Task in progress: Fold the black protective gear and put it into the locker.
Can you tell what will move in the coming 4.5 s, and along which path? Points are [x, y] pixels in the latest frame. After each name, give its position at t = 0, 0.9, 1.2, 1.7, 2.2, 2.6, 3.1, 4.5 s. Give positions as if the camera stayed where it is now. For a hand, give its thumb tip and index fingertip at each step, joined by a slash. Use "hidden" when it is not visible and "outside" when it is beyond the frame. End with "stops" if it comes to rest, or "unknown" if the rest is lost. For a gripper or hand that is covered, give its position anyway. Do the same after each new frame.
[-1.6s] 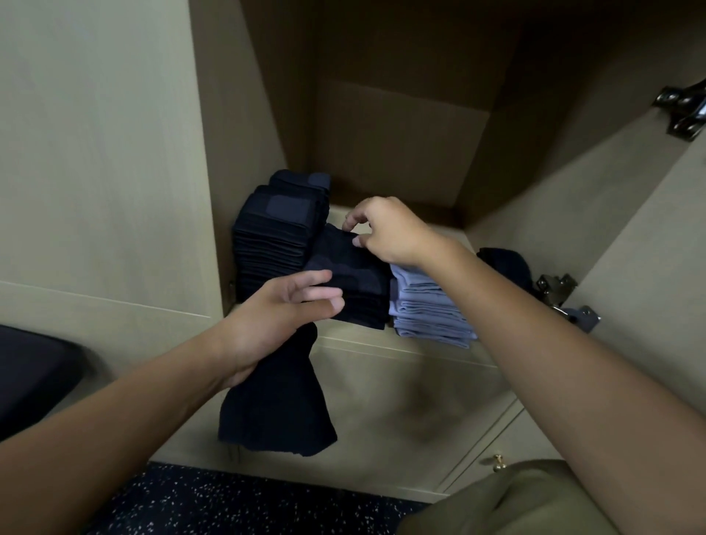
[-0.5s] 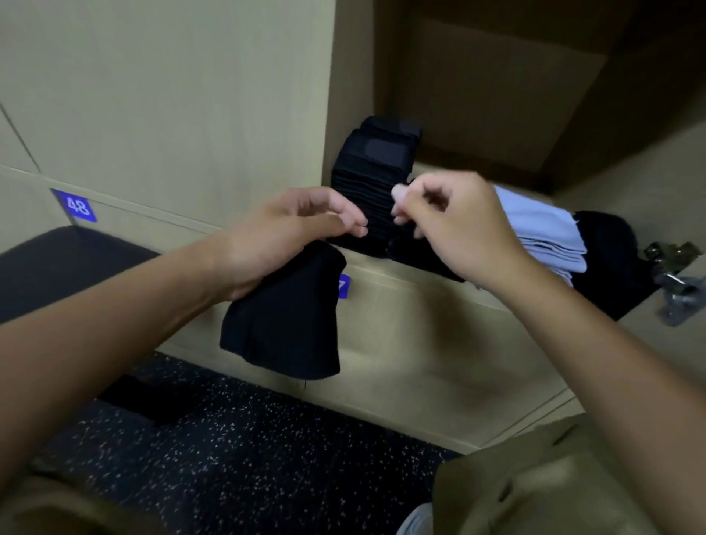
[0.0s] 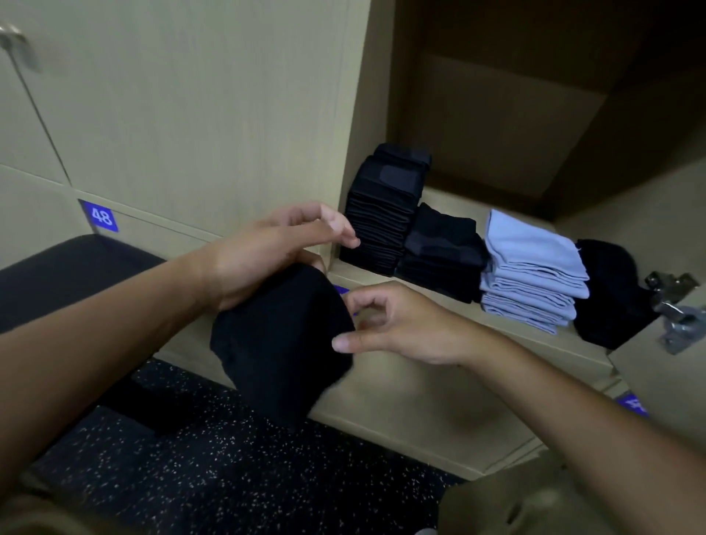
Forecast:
black protective sleeve: [282, 342] [356, 328] [346, 315] [326, 310] [372, 280] [409, 255] [458, 237] [442, 224]
left hand: [341, 233]/[345, 245] [308, 278]/[294, 288] [339, 286]/[333, 295] [331, 288]/[336, 283] [358, 264]/[364, 251] [390, 235]/[398, 236] [431, 240]/[433, 241] [407, 251]/[415, 248]
right hand: [338, 342]/[345, 336] [358, 286]/[351, 291] [361, 268]/[352, 271] [351, 275]/[352, 275] [393, 241]/[430, 237] [445, 233]/[441, 230] [479, 197]/[478, 207] [456, 202]/[460, 177]

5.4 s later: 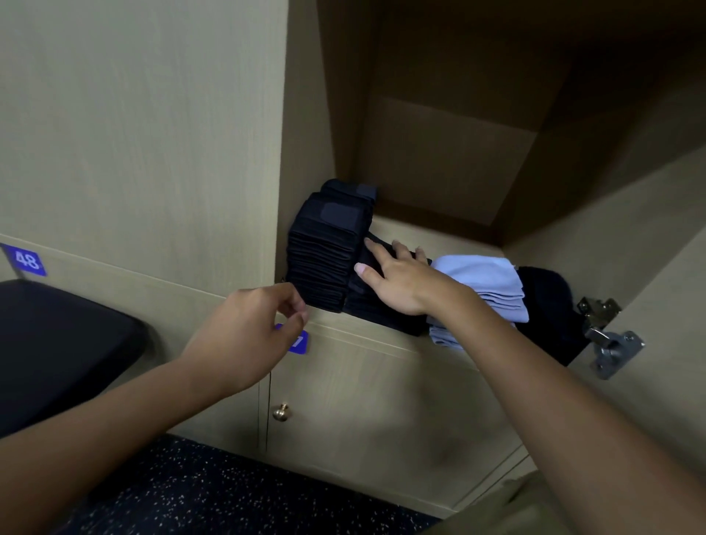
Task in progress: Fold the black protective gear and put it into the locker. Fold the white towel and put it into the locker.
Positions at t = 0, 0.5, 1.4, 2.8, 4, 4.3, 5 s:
black protective sleeve: [381, 263] [398, 262] [398, 262] hidden hidden hidden hidden
small white towel: hidden hidden hidden outside outside outside [48, 414]
left hand: [304, 310]/[306, 316] [375, 320]/[382, 290] [420, 326]/[412, 266] outside outside outside/[9, 398] outside
right hand: [358, 263]/[367, 238] [439, 257]/[446, 239] [452, 263]/[457, 252] outside outside [28, 330]/[14, 344] [119, 308]/[94, 320]

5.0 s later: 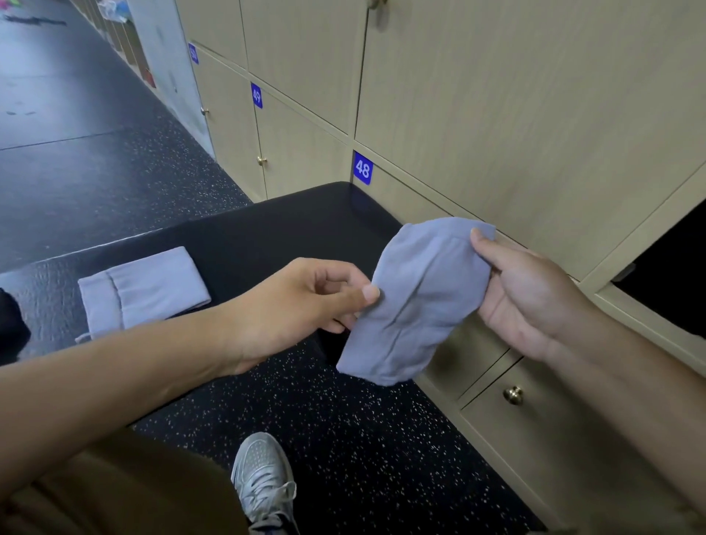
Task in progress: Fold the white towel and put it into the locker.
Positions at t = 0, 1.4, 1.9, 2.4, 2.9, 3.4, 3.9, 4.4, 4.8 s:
small white towel: [417, 300] [354, 306] [362, 293] [366, 282] [379, 276] [378, 272] [466, 238] [641, 249] outside
left hand: [377, 291]/[375, 313] [323, 237]/[361, 240] [303, 222]/[357, 231] [344, 242]/[363, 221] [355, 238]/[356, 236] [360, 230]/[350, 238] [447, 244]/[457, 235] [645, 249]/[654, 232] outside
right hand: [470, 231]/[438, 234] [437, 233]/[417, 258] [415, 255]/[395, 262] [421, 240]/[386, 244] [423, 226]/[395, 234] [412, 251]/[409, 232] [511, 221]/[504, 202] [692, 227]/[674, 222] outside

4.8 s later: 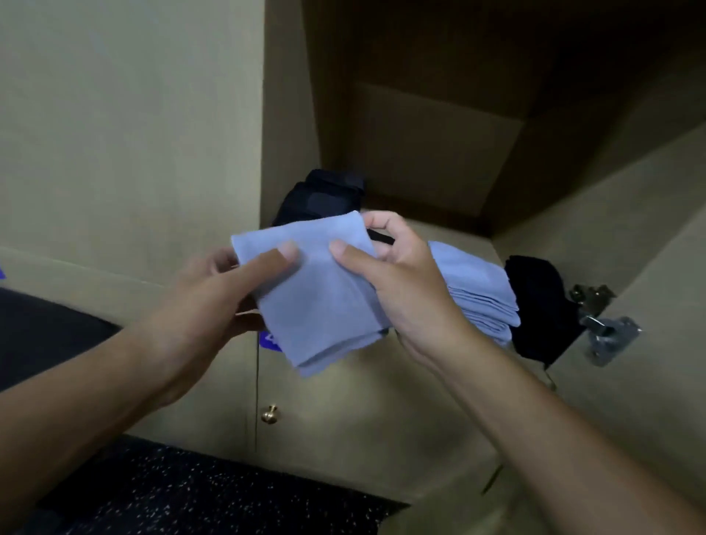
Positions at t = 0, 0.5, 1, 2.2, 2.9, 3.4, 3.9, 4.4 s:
small white towel: [318, 290] [364, 291] [408, 297] [483, 241] [487, 257] [477, 262] [470, 262] [466, 264]
left hand: [302, 258]/[309, 266] [341, 255]/[334, 275] [371, 269]/[376, 272] [446, 223]/[452, 229] [474, 252]/[444, 277] [472, 261]/[453, 285] [466, 234]/[468, 259] [447, 260]/[450, 277]
right hand: [334, 246]/[349, 230] [388, 293]/[383, 256] [440, 262]/[420, 268] [519, 252]/[529, 234] [525, 276]/[507, 242] [498, 260]/[492, 245] [487, 263]/[474, 241] [454, 270]/[454, 246]

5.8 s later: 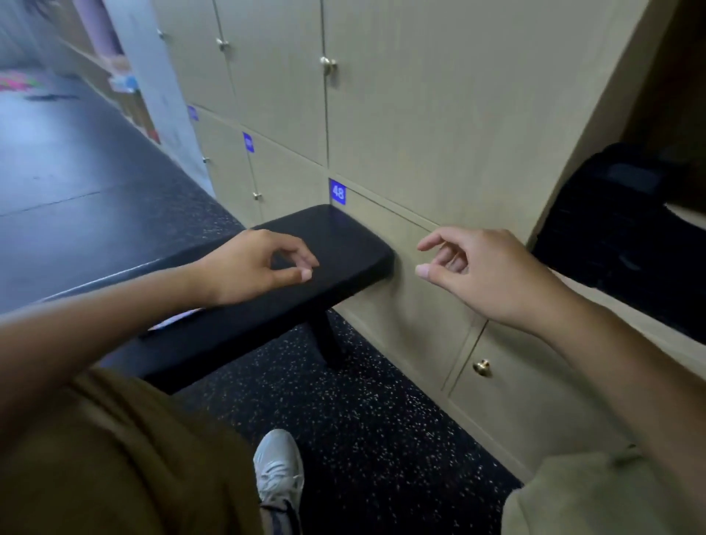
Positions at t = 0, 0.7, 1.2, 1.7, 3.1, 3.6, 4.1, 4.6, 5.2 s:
small white towel: [174, 320] [164, 299] [191, 295] [267, 261] outside outside outside outside outside
left hand: [309, 275]/[314, 270] [176, 296]/[164, 268] [209, 287]/[203, 282] [283, 240]/[279, 247] [630, 221]/[612, 222] outside outside outside outside
right hand: [417, 266]/[416, 252] [274, 294]/[273, 279] [269, 294]/[266, 274] [310, 262]/[312, 252] outside outside outside outside outside

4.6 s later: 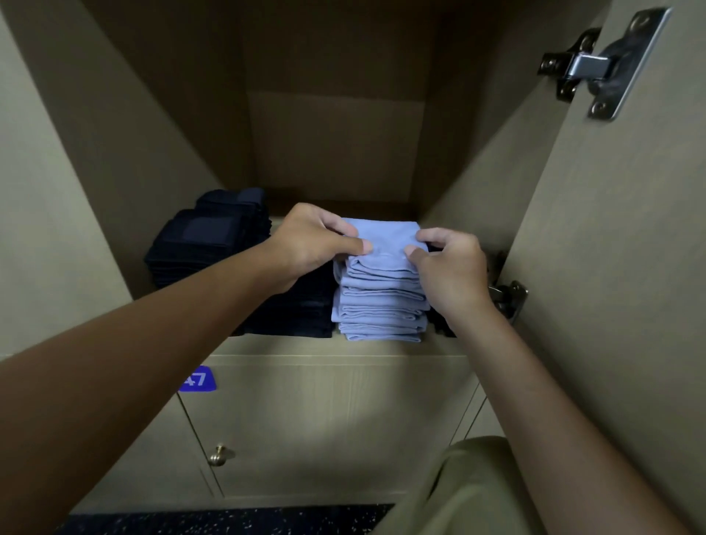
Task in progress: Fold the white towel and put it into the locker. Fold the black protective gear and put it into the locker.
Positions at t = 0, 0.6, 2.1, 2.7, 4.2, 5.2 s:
small white towel: [383, 244] [368, 248] hidden hidden hidden hidden
left hand: [370, 251]/[359, 243] [350, 261]/[347, 253] unknown
right hand: [410, 245]/[419, 232] [388, 245]/[386, 239] unknown

